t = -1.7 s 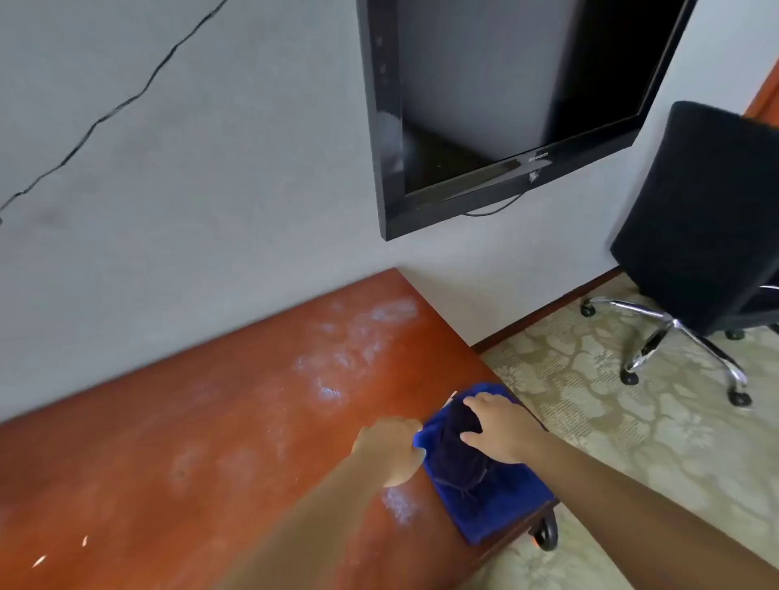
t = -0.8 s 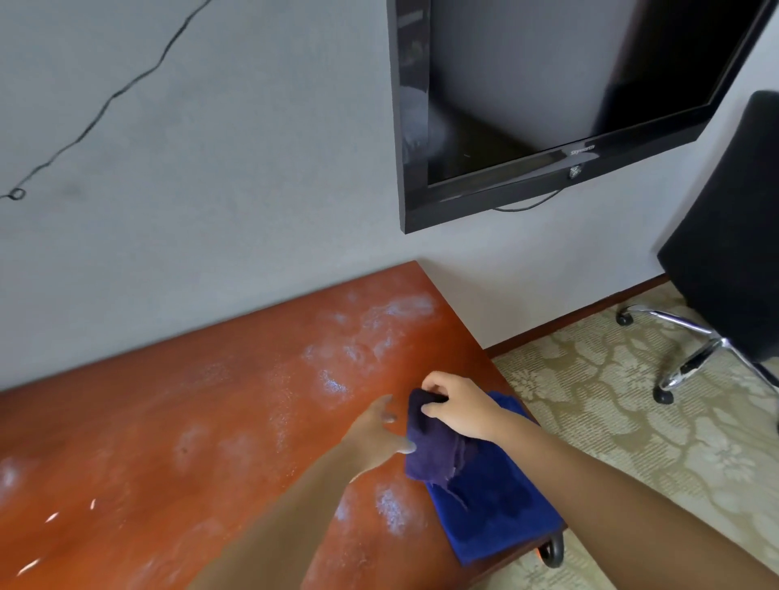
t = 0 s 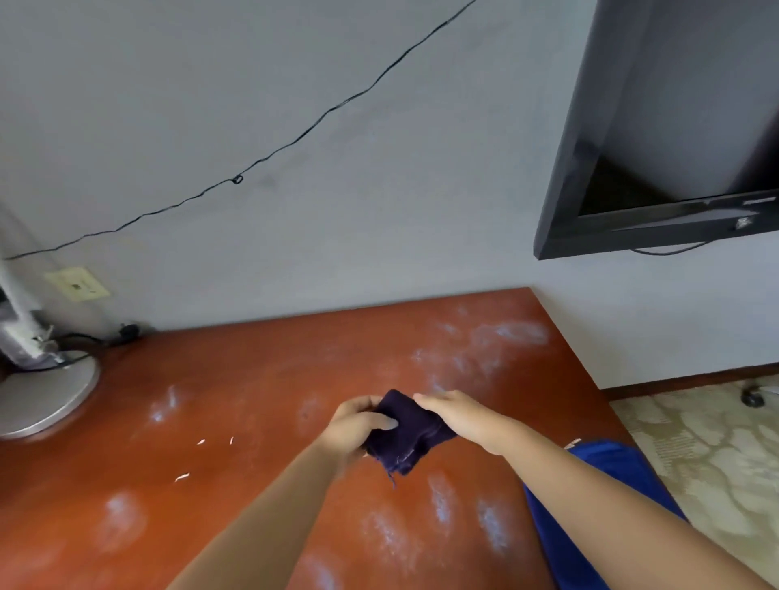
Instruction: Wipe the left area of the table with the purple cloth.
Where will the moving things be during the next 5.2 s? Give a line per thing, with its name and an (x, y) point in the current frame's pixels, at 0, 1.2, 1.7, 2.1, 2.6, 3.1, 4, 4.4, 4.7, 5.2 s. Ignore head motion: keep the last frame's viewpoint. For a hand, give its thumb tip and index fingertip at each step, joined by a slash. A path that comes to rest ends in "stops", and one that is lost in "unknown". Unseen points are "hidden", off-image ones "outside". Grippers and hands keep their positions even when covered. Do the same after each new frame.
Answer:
purple cloth: (407, 432) (214, 486) (166, 507) (110, 529) outside outside outside outside outside outside
left hand: (389, 431)/(397, 415) (176, 479)/(191, 470) (123, 531)/(133, 505) (50, 564)/(59, 521) outside outside outside outside outside outside
right hand: (412, 394)/(407, 408) (229, 452)/(244, 427) (178, 463)/(188, 453) (126, 488)/(128, 473) outside outside outside outside outside outside

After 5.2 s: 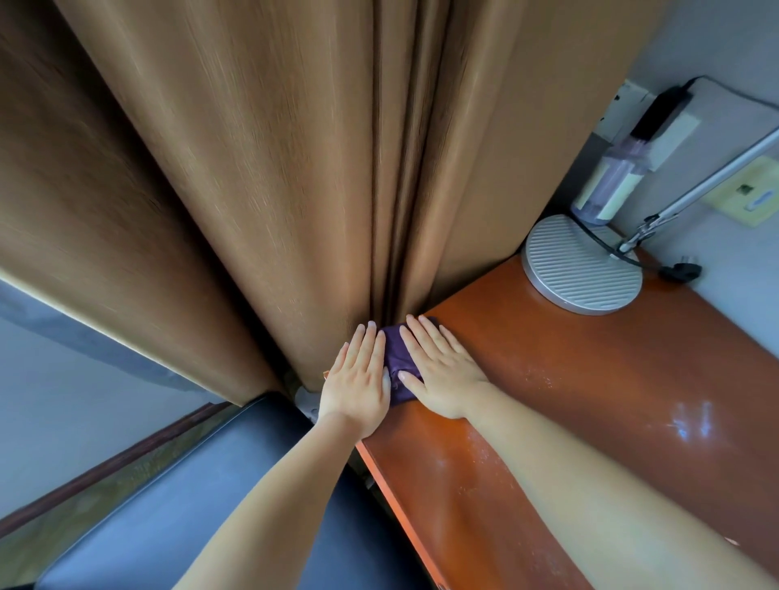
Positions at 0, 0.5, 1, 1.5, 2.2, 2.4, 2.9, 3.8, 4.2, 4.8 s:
purple cloth: (394, 364) (412, 408) (409, 407) (405, 370) (433, 427) (442, 403) (455, 345) (473, 363) (482, 329) (492, 316)
left hand: (389, 369)/(379, 326) (410, 418)/(396, 371) (399, 412)/(389, 391) (401, 366)/(395, 328) (423, 423)/(412, 399) (439, 404)/(432, 364) (451, 341)/(445, 306) (470, 361)/(465, 323) (474, 325)/(475, 290) (484, 311)/(483, 279)
right hand: (401, 368)/(401, 319) (419, 417)/(425, 361) (422, 422)/(420, 361) (414, 376)/(416, 327) (446, 445)/(453, 386) (451, 417)/(455, 361) (460, 351)/(466, 310) (485, 374)/(486, 328) (486, 335)/(498, 296) (498, 319)/(511, 285)

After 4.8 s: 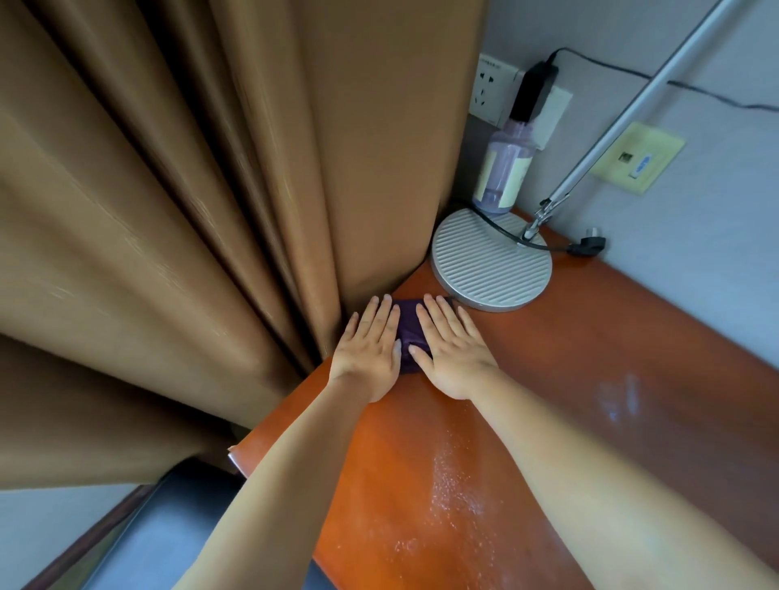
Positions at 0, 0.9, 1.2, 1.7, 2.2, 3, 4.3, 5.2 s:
purple cloth: (408, 336) (415, 350) (421, 321) (423, 306) (431, 370) (449, 389) (465, 357) (477, 393)
left hand: (398, 334)/(392, 298) (404, 360)/(400, 321) (400, 333)/(411, 291) (400, 312)/(421, 274) (398, 385)/(420, 341) (425, 402)/(431, 362) (433, 375)/(451, 334) (442, 413)/(463, 369)
right hand: (413, 339)/(422, 297) (424, 373)/(436, 325) (417, 343)/(433, 301) (411, 342)/(429, 297) (440, 404)/(444, 361) (469, 405)/(463, 370) (487, 391)/(478, 343) (512, 422)/(497, 370)

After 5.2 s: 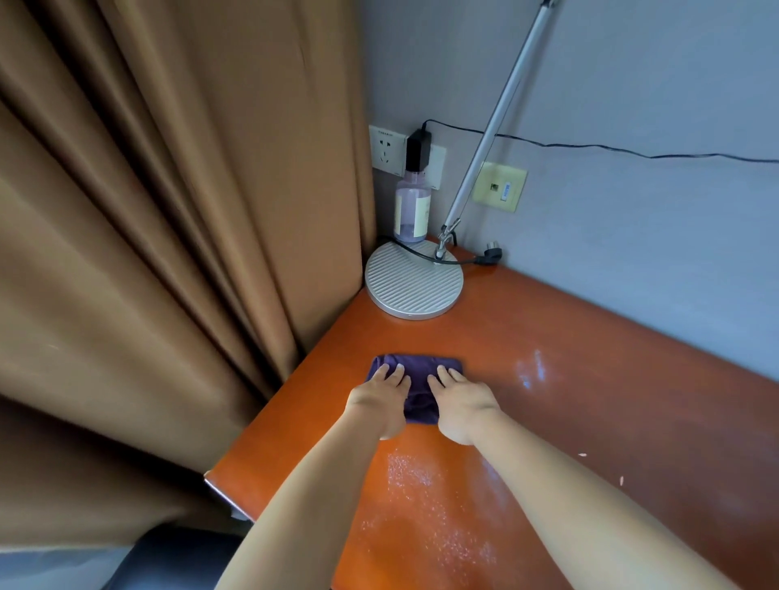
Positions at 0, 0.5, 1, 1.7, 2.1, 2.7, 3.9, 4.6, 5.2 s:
purple cloth: (416, 387) (432, 353) (439, 337) (449, 345) (462, 324) (484, 301) (496, 315) (504, 289) (509, 339)
left hand: (390, 409)/(404, 370) (407, 376)/(422, 338) (411, 363)/(429, 326) (422, 357)/(440, 334) (433, 350)/(455, 318) (465, 335)/(476, 301) (470, 323)/(482, 310) (477, 307)/(489, 283) (479, 346)/(488, 330)
right hand: (445, 402)/(428, 364) (460, 370)/(442, 332) (463, 352)/(448, 315) (465, 342)/(464, 321) (471, 314)/(468, 298) (486, 285)/(477, 272) (496, 317)/(503, 292) (507, 286)/(511, 271) (539, 344)/(522, 330)

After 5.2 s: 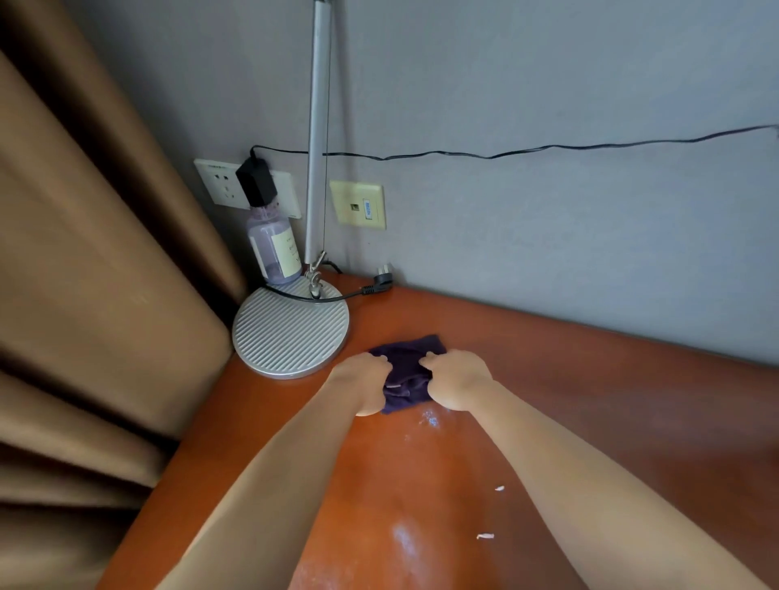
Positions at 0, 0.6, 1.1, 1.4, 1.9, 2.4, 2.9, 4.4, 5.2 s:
purple cloth: (407, 372) (419, 343) (431, 316) (432, 321) (436, 325) (437, 327) (434, 388) (437, 377) (443, 360)
left hand: (373, 391)/(384, 366) (403, 342)/(408, 323) (409, 318)/(425, 295) (414, 323)/(426, 299) (419, 323)/(430, 302) (412, 327)/(426, 298) (404, 388)/(424, 358) (415, 378)/(429, 351) (421, 358)/(437, 335)
right hand: (437, 372)/(420, 356) (445, 340)/(439, 341) (454, 312)/(451, 301) (455, 325)/(445, 301) (452, 333)/(448, 301) (453, 333)/(449, 302) (454, 401)/(441, 366) (456, 386)/(445, 354) (455, 367)/(450, 336)

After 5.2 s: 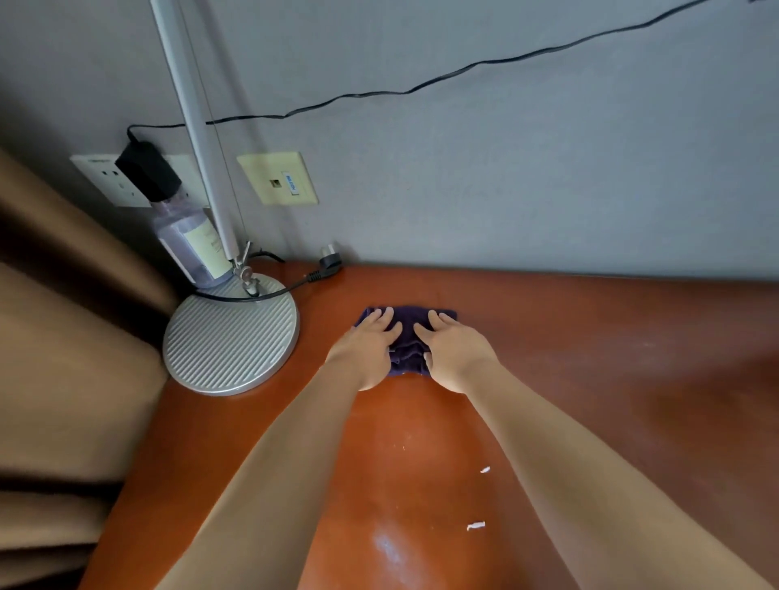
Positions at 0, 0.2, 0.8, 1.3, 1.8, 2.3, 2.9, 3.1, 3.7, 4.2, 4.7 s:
purple cloth: (408, 339) (408, 307) (407, 323) (405, 425) (399, 385) (394, 386) (394, 503) (391, 485) (372, 393) (381, 491) (383, 534)
left hand: (384, 341)/(398, 313) (386, 309)/(399, 282) (386, 332)/(397, 300) (376, 431)/(390, 394) (379, 386)/(391, 356) (374, 392)/(382, 357) (373, 513)/(378, 462) (365, 497)/(377, 447) (349, 400)/(361, 362) (354, 509)/(366, 453) (358, 563)/(367, 499)
right hand: (422, 345)/(412, 311) (420, 310)/(412, 281) (422, 332)/(414, 299) (426, 434)/(406, 397) (420, 389)/(400, 357) (411, 397)/(398, 359) (422, 523)/(397, 471) (421, 501)/(394, 453) (390, 400)/(374, 363) (411, 507)/(383, 459) (412, 549)/(383, 499)

